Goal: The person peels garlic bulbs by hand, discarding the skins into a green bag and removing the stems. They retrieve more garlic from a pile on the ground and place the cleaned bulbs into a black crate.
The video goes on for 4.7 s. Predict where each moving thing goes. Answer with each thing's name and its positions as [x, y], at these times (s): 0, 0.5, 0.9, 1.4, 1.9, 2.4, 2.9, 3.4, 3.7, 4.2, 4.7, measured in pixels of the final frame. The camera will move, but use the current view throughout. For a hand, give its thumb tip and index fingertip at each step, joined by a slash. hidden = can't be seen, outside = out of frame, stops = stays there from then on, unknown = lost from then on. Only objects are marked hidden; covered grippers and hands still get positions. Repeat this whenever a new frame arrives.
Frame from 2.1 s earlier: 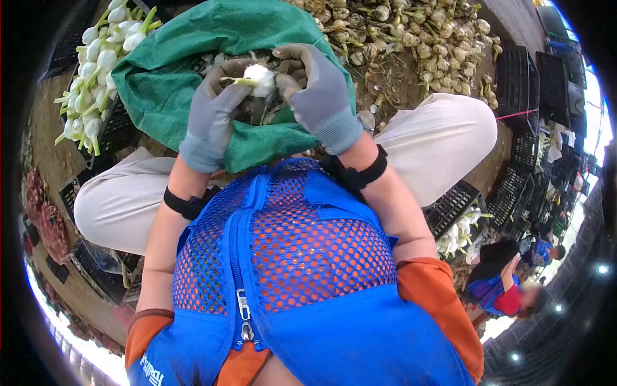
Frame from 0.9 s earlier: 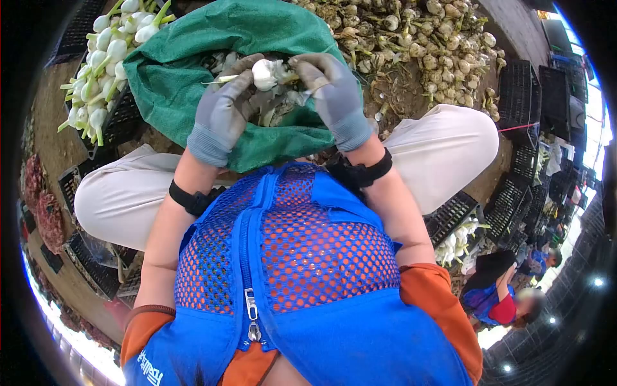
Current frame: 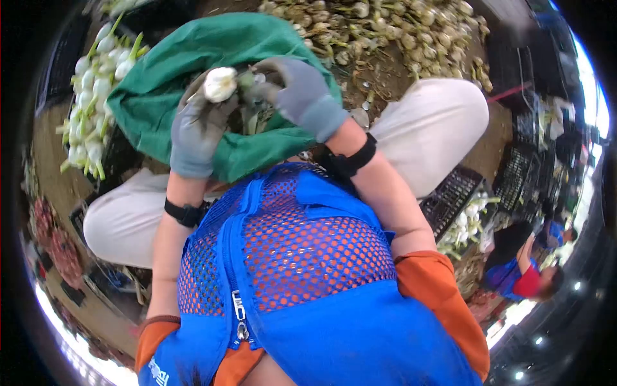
garlic bulb with thin stem: [220, 84] [226, 76] [244, 78] [248, 78] [314, 70] [190, 119] [217, 81] hidden hidden hidden hidden
garlic bulb with brown patch: hidden hidden hidden [490, 230] [529, 201] [268, 82] [242, 113] [289, 97] [79, 164] [167, 334] hidden
left hand: [200, 89]/[214, 72] [221, 78]/[238, 78] [248, 73]/[262, 64] [254, 82]/[266, 70] [294, 48]/[325, 46] [173, 109]/[184, 101] [142, 106]/[197, 75] [272, 107]/[292, 75] [79, 203]/[81, 112] [164, 343]/[161, 339] [84, 340]/[76, 322]
right hand: [258, 87]/[258, 79] [528, 182]/[526, 172] [483, 225]/[484, 223] [492, 236]/[496, 225] [550, 219]/[544, 174] [271, 28]/[238, 41] [233, 84]/[224, 51] [523, 206]/[525, 194] [523, 111]/[522, 99] [150, 133]/[138, 129] unknown

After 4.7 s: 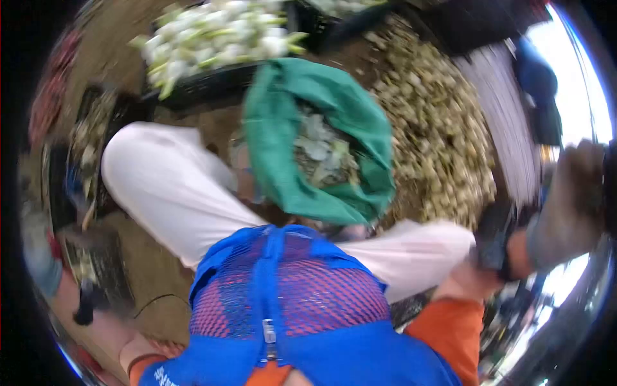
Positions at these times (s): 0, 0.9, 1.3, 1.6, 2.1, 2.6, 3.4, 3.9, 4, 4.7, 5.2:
garlic bulb: hidden hidden hidden [381, 147] [359, 165] [362, 168] [347, 153] [349, 155] [350, 155] [352, 147] [353, 161]
right hand: [595, 176]/[593, 138] [408, 121]/[407, 119] [453, 120]/[450, 118] [415, 145]/[398, 143] [361, 176]/[361, 153] [369, 179]/[368, 158] [365, 167]/[362, 158] [370, 156]/[379, 144] [353, 163]/[362, 151] [371, 160]/[373, 154] [369, 149]/[363, 146]

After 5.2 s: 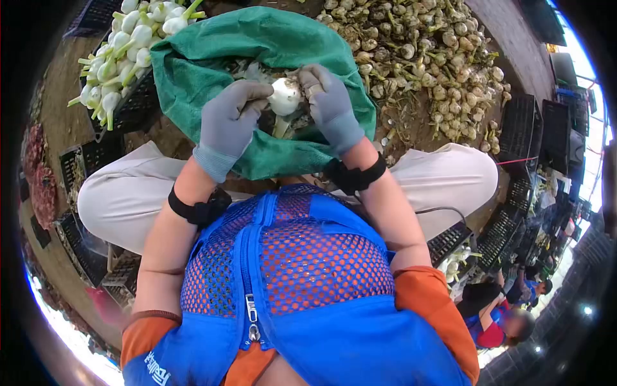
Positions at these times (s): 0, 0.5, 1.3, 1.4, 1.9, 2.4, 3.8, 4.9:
garlic bulb: [284, 96] [285, 95] [284, 94] [284, 93] [285, 91] [285, 96] [289, 93] [271, 68]
left hand: [258, 106]/[269, 91] [254, 111]/[274, 97] [254, 107]/[269, 95] [256, 105]/[270, 93] [258, 108]/[278, 96] [259, 108]/[276, 96] [262, 105]/[276, 98] [245, 73]/[255, 63]
right hand: [299, 73]/[295, 73] [289, 89]/[298, 90] [314, 89]/[311, 80] [300, 95]/[299, 86] [305, 94]/[304, 83] [302, 98]/[302, 89] [302, 88]/[302, 79] [312, 93]/[305, 80]

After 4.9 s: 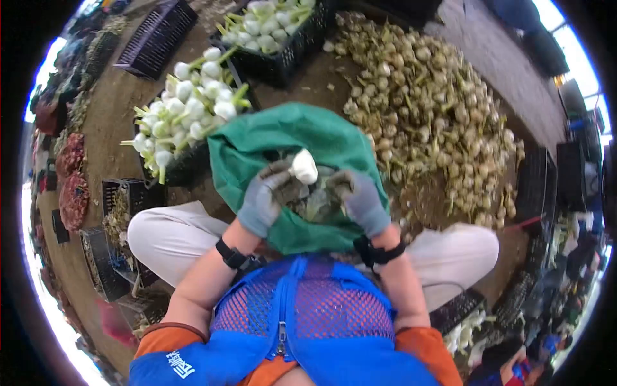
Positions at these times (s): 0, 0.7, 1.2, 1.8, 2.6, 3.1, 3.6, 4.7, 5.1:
garlic bulb with green stem: hidden hidden hidden [316, 184] [311, 192] [311, 190] [306, 183] [319, 186] [288, 164]
left hand: [284, 171]/[292, 162] [316, 156]/[319, 152] [320, 162]/[321, 158] [319, 200]/[308, 151] [311, 208]/[305, 167] [306, 196]/[314, 175] [297, 177]/[318, 171] [303, 178]/[303, 174] [275, 168]/[275, 164]
right hand: [336, 190]/[331, 179] [394, 120]/[394, 119] [432, 119]/[433, 116] [355, 173]/[353, 162] [319, 191]/[312, 178] [329, 191]/[327, 177] [324, 185]/[320, 167] [364, 173]/[355, 164] [319, 180]/[323, 159]

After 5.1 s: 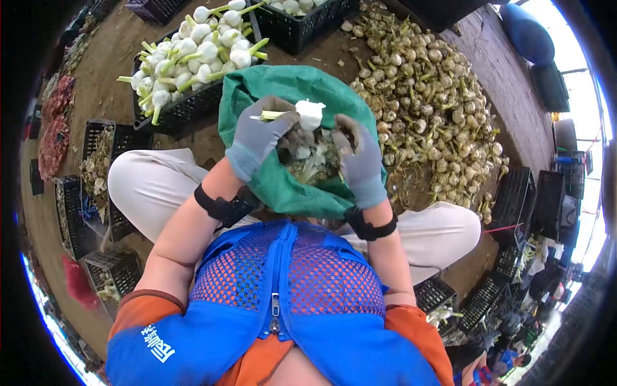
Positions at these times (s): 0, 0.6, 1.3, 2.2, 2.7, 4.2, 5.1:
garlic bulb with green stem: [308, 115] [320, 132] [305, 105] outside hidden hidden hidden
left hand: [296, 115]/[294, 112] [302, 137]/[308, 129] [286, 114]/[293, 106] [280, 16]/[290, 13] [331, 125]/[331, 124] [328, 164]/[322, 122] [332, 161]/[316, 113]
right hand: [335, 137]/[342, 119] [347, 126]/[346, 122] [349, 131]/[347, 119] [338, 137]/[333, 134] [403, 66]/[401, 60] [342, 138]/[337, 132] [336, 154]/[325, 140]

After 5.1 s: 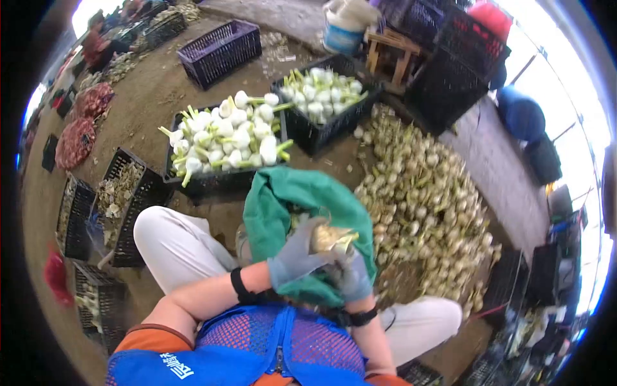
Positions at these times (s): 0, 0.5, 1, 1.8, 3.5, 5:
large garlic bulb with green stem: [327, 238] [327, 242] [326, 248] [324, 244] [314, 230] [353, 93]
left hand: [331, 256]/[324, 218] [318, 231]/[328, 232] [318, 248]/[325, 247] [311, 239]/[319, 235] [312, 227]/[320, 220] [313, 222]/[318, 215]
right hand: [335, 251]/[328, 239] [346, 248]/[346, 234] [340, 245]/[343, 239] [337, 244]/[339, 226] [327, 239]/[330, 231] [358, 172]/[351, 165]

